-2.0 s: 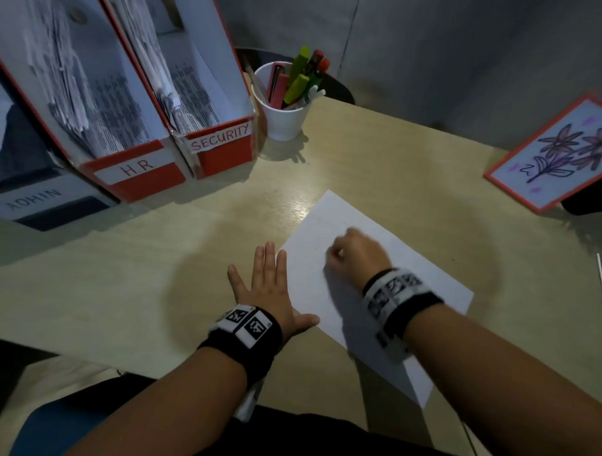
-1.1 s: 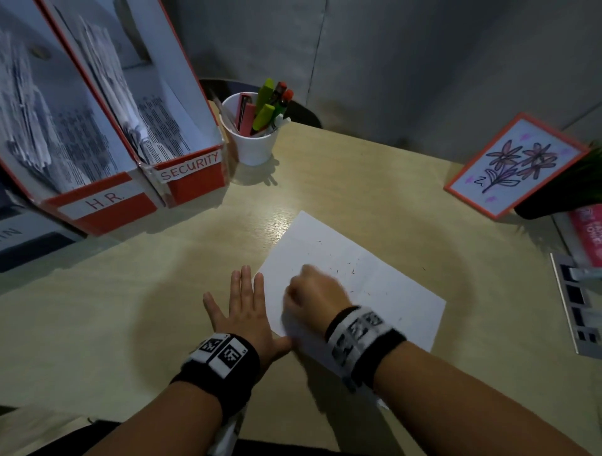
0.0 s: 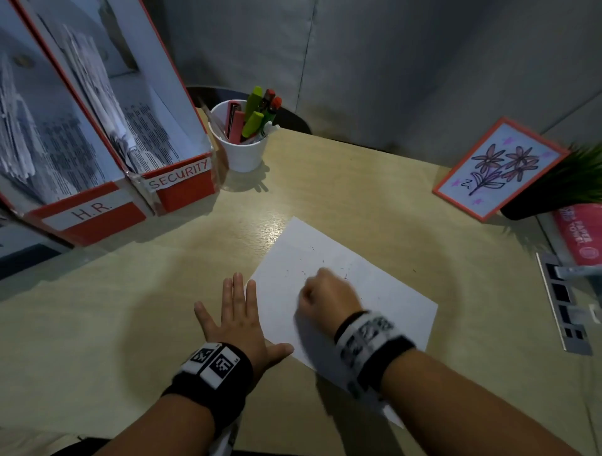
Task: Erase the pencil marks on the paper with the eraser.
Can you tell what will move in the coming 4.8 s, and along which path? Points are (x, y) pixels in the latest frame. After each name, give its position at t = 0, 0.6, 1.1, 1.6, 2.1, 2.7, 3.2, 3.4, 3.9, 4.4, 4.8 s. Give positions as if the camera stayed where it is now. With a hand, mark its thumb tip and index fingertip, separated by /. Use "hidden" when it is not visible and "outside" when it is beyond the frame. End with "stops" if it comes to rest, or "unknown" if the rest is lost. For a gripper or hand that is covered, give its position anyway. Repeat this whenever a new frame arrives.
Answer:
white sheet of paper: (339, 310) (318, 334) (314, 334) (314, 334) (314, 334) (314, 334) (314, 334) (314, 334) (314, 334) (312, 331) (349, 325)
left hand: (294, 338)/(243, 280) (261, 320)/(271, 251) (283, 327)/(257, 255) (283, 328)/(257, 256) (282, 326)/(257, 254) (281, 326)/(257, 255) (277, 326)/(256, 255) (282, 327)/(257, 255) (279, 325)/(258, 255) (287, 326)/(257, 255) (287, 325)/(256, 255)
right hand: (299, 293)/(305, 300) (352, 295)/(358, 302) (274, 309)/(279, 309) (278, 256)/(285, 262) (278, 266)/(285, 273) (284, 274)/(291, 280) (258, 301)/(264, 303) (295, 251)/(299, 259) (268, 315)/(274, 317) (326, 276)/(332, 289) (334, 271)/(342, 284)

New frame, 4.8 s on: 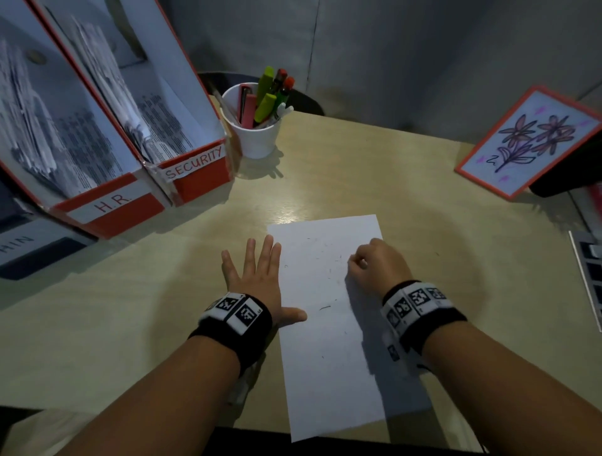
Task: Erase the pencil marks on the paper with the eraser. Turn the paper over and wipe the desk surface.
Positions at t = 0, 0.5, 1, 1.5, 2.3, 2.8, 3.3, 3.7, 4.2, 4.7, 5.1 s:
white sheet of paper: (339, 318) (339, 318) (339, 318) (339, 318) (307, 318) (297, 308) (289, 305) (312, 314) (338, 250) (337, 260) (331, 262)
dark eraser crumbs: (329, 275) hidden hidden hidden (330, 286) (326, 292) (314, 291) (344, 305) hidden hidden hidden
left hand: (308, 311)/(274, 242) (307, 317)/(278, 239) (326, 322)/(308, 248) (314, 327)/(303, 251) (265, 288)/(310, 255) (199, 309)/(175, 343) (235, 334)/(183, 321) (229, 320)/(229, 306) (231, 310)/(235, 298) (238, 340)/(250, 311) (231, 336)/(246, 303)
right hand: (353, 256)/(361, 269) (334, 265)/(337, 270) (327, 289)/(332, 292) (332, 263)/(338, 270) (390, 291)/(385, 288) (407, 263)/(410, 267) (374, 279)/(384, 278) (399, 304)/(398, 305) (423, 321)/(420, 315) (414, 330)/(405, 331) (414, 326)/(402, 321)

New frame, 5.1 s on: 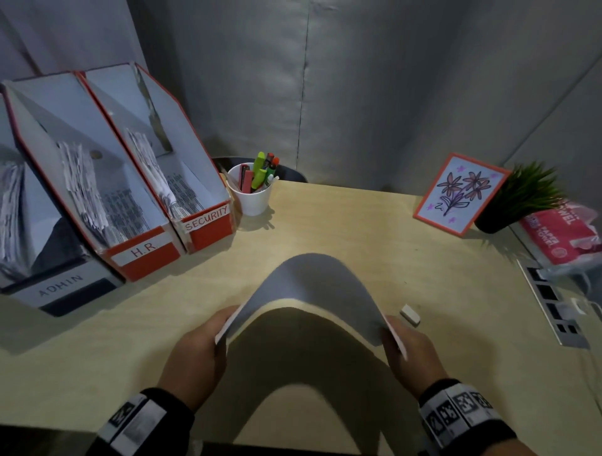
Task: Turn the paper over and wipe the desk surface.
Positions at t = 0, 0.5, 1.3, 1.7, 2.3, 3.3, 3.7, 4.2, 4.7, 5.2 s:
white sheet of paper: (307, 277) (308, 279) (270, 328) (269, 325) (267, 333) (262, 340) (258, 335) (257, 334) (258, 339) (257, 340)
left hand: (233, 331)/(244, 309) (221, 299)/(223, 313) (204, 363)/(205, 363) (202, 367)/(205, 367) (198, 378)/(202, 376) (193, 383)/(200, 381) (191, 381)/(195, 380) (195, 380)/(195, 380) (191, 383)/(192, 386) (196, 388)/(196, 390)
right hand: (381, 333)/(371, 329) (390, 315)/(383, 324) (258, 396)/(252, 351) (221, 414)/(221, 366) (264, 341)/(269, 305) (302, 322)/(317, 289) (305, 365)/(307, 328) (317, 339)/(330, 304) (290, 341)/(300, 304) (283, 313)/(299, 283)

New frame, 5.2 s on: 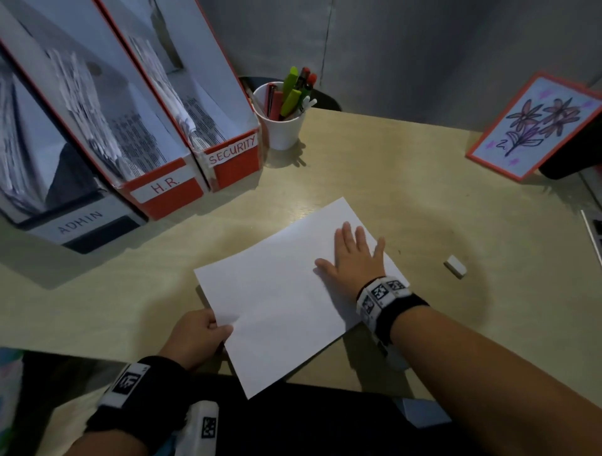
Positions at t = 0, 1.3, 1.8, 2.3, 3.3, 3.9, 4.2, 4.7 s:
white sheet of paper: (293, 287) (292, 294) (290, 293) (291, 296) (326, 192) (388, 155) (399, 148) (385, 160)
left hand: (233, 330)/(232, 331) (224, 330)/(230, 329) (224, 331)/(229, 330) (224, 331)/(233, 329) (215, 252)/(200, 283) (296, 156)/(285, 144) (333, 125)/(335, 115) (324, 151)/(324, 131)
right hand: (319, 260)/(336, 229) (373, 285)/(384, 250) (347, 272)/(350, 239) (326, 267)/(326, 237) (434, 231)/(419, 227) (485, 162)/(487, 161) (467, 165)/(467, 158) (487, 187)/(487, 176)

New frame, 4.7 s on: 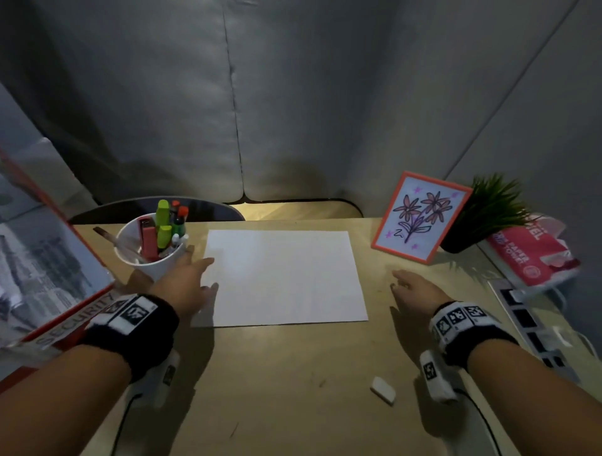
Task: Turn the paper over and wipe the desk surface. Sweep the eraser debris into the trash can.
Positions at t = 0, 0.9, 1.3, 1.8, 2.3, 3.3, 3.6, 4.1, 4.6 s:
small white eraser: (383, 390) (376, 393) (437, 367) (426, 359) (415, 350) stops
left hand: (212, 282)/(213, 256) (317, 389)/(336, 364) (373, 420)/(379, 368) outside/(365, 382) (318, 425)/(319, 373) (284, 362)/(294, 338) (297, 350)/(299, 325) (268, 363)/(275, 319) outside/(209, 435)
right hand: (393, 285)/(393, 269) (381, 395)/(380, 385) (437, 372)/(443, 359) (361, 306)/(374, 280) (367, 383)/(379, 336) (355, 368)/(368, 324) outside/(337, 394) outside/(297, 401) outside/(290, 396)

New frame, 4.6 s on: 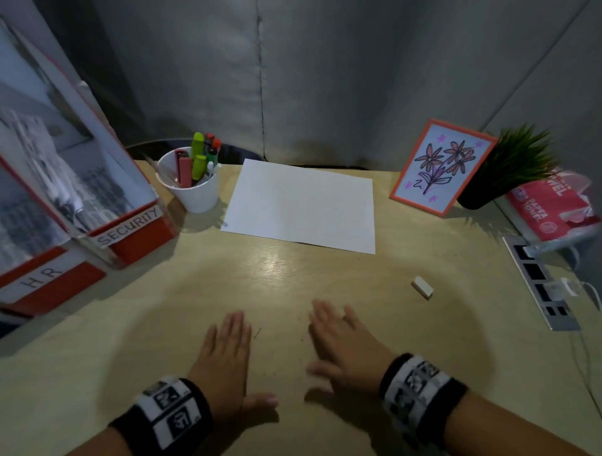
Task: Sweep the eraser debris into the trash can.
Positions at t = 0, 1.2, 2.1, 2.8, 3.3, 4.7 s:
dark eraser crumbs: (334, 303) (334, 303) (334, 303) (317, 375) (328, 367) hidden
left hand: (279, 392)/(235, 336) (281, 385)/(238, 329) (301, 387)/(249, 330) (274, 440)/(229, 401) (340, 432)/(301, 359) (203, 427)/(226, 343)
right hand: (307, 368)/(307, 308) (332, 317)/(334, 274) (326, 409)/(321, 346) (327, 401)/(325, 339) (359, 356)/(365, 310) (287, 407)/(307, 347)

